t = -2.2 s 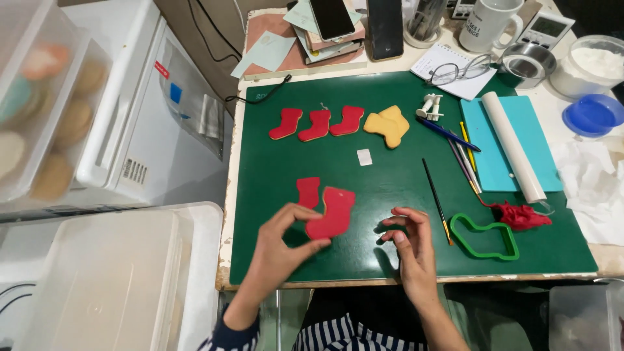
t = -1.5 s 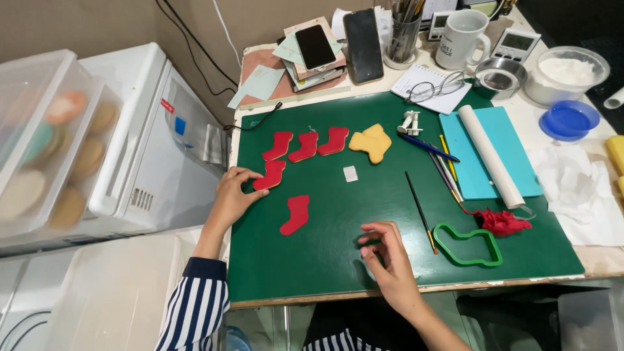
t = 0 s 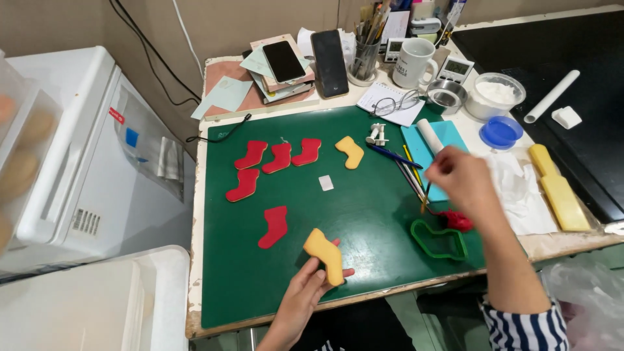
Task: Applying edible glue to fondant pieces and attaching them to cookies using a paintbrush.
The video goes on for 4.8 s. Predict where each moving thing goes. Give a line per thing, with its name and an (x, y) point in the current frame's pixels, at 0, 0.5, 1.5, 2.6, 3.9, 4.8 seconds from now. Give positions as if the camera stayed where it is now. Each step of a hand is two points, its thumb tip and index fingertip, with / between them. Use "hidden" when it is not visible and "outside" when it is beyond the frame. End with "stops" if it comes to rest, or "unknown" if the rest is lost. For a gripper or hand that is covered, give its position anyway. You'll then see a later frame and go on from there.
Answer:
yellow stocking cookie: (327, 255) (322, 253) (339, 253) (340, 251) (339, 249) (334, 241)
thin black paintbrush: (429, 185) (526, 118) (388, 226) (395, 225) (537, 116) (542, 134)
left hand: (324, 269)/(332, 244) (330, 275)/(321, 237) (345, 277)/(317, 224) (341, 274)/(319, 223) (336, 277)/(315, 223) (319, 261)/(317, 223)
right hand: (432, 172)/(433, 172) (528, 119)/(526, 121) (397, 227)/(394, 226) (405, 227)/(398, 224) (549, 111)/(541, 113) (549, 136)/(540, 134)

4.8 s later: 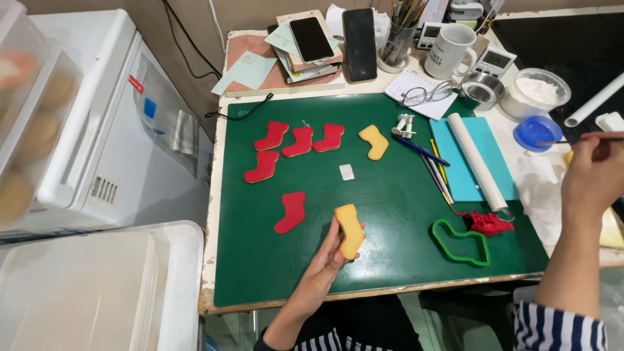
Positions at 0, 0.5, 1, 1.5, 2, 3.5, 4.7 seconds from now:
thin black paintbrush: (588, 139) (413, 239) (406, 245) (407, 252) (421, 244) (435, 251) (423, 241)
left hand: (339, 252)/(338, 213) (339, 254)/(341, 216) (343, 258)/(344, 216) (345, 258)/(346, 215) (345, 257)/(343, 216) (346, 264)/(352, 222) (346, 263)/(354, 223)
right hand: (595, 142)/(585, 139) (421, 240)/(410, 236) (419, 244)/(408, 244) (420, 250)/(407, 251) (433, 242)/(421, 241) (444, 253)/(433, 252) (431, 246)/(419, 242)

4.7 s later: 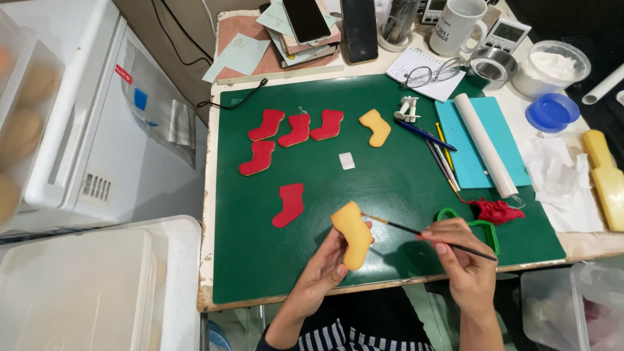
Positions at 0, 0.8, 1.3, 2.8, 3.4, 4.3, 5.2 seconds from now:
yellow stocking cookie: (355, 234) (357, 237) (358, 237) (360, 236) (360, 240) (361, 239) (336, 248)
thin black paintbrush: (429, 236) (440, 245) (529, 180) (471, 224) (452, 230) (439, 196) (424, 199)
left hand: (346, 264)/(355, 218) (346, 264)/(354, 216) (348, 264)/(354, 216) (337, 258)/(347, 223) (337, 262)/(355, 224) (335, 252)/(352, 219) (332, 266)/(328, 240)
right hand: (438, 241)/(425, 238) (451, 250)/(437, 246) (549, 173)/(536, 189) (481, 228)/(464, 228) (457, 229)/(442, 234) (446, 163)/(447, 186) (349, 173)/(350, 156)

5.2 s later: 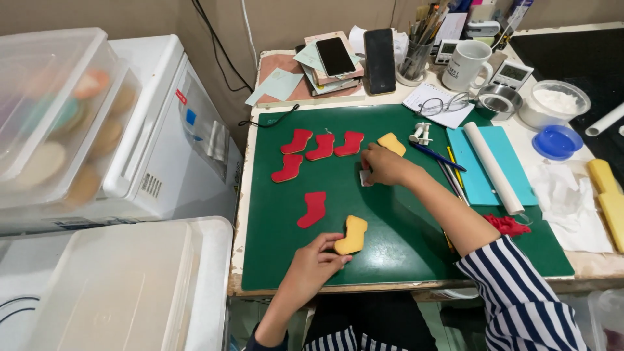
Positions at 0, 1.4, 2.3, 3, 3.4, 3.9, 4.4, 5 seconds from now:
yellow stocking cookie: (353, 236) (340, 239) (340, 239) (340, 239) (340, 239) (343, 234) (345, 231) (349, 226)
red fondant stocking cutout: (314, 210) (314, 210) (311, 211) (312, 222) (337, 240) (346, 236) (347, 235) (351, 229)
small white square scraper: (366, 177) (317, 184) (342, 179) stops
left hand: (348, 260)/(345, 239) (303, 199)/(308, 185) (306, 200)/(304, 199) (301, 198)/(310, 194) (316, 237)/(322, 232) (328, 264)/(330, 240) (330, 259)/(329, 239) (335, 254)/(331, 232)
right hand: (366, 186)/(367, 171) (323, 182)/(320, 181) (312, 210)/(311, 198) (310, 217)/(307, 217) (334, 234)/(333, 236) (345, 228)/(341, 228) (347, 224)/(344, 222) (356, 217)/(354, 212)

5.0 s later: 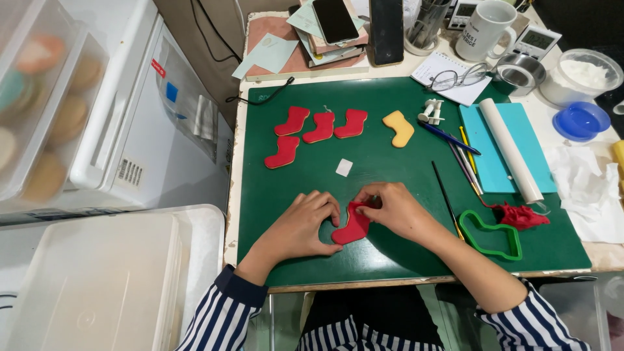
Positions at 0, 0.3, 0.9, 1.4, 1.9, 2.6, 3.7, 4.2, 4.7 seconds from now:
yellow stocking cookie: (354, 226) (354, 225) (352, 220) (358, 215) (360, 218) (359, 215) (345, 212) (340, 199) (347, 210)
red fondant stocking cutout: (354, 224) (354, 224) (352, 219) (357, 217) (359, 221) (359, 217) (346, 215) (341, 203) (348, 214)
left hand: (336, 251)/(332, 228) (335, 245)/(333, 229) (329, 238)/(329, 220) (336, 235)/(344, 208) (359, 225)/(357, 227) (360, 220)/(366, 216) (355, 215)/(358, 215) (323, 184)/(355, 193) (336, 195)/(364, 217)
right hand: (360, 210)/(357, 204) (359, 207)/(356, 203) (371, 212)/(360, 201) (366, 211)/(360, 202) (356, 217)/(354, 204) (364, 197)/(354, 197) (355, 221)/(351, 192) (360, 208)/(353, 181) (361, 209)/(359, 200)

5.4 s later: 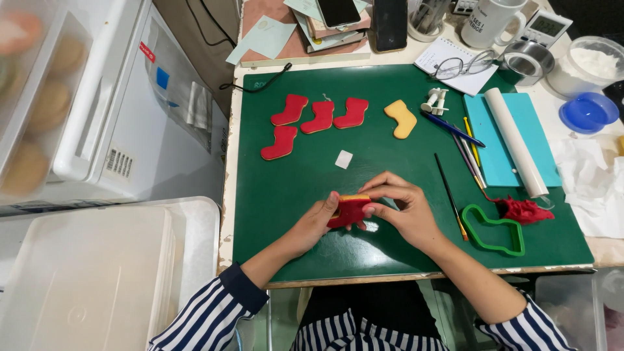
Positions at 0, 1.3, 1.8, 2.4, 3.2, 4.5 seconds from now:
right hand: (361, 209)/(357, 199) (367, 201)/(365, 194) (367, 206)/(363, 201) (369, 199)/(363, 200) (363, 207)/(361, 198) (367, 201)/(345, 188)

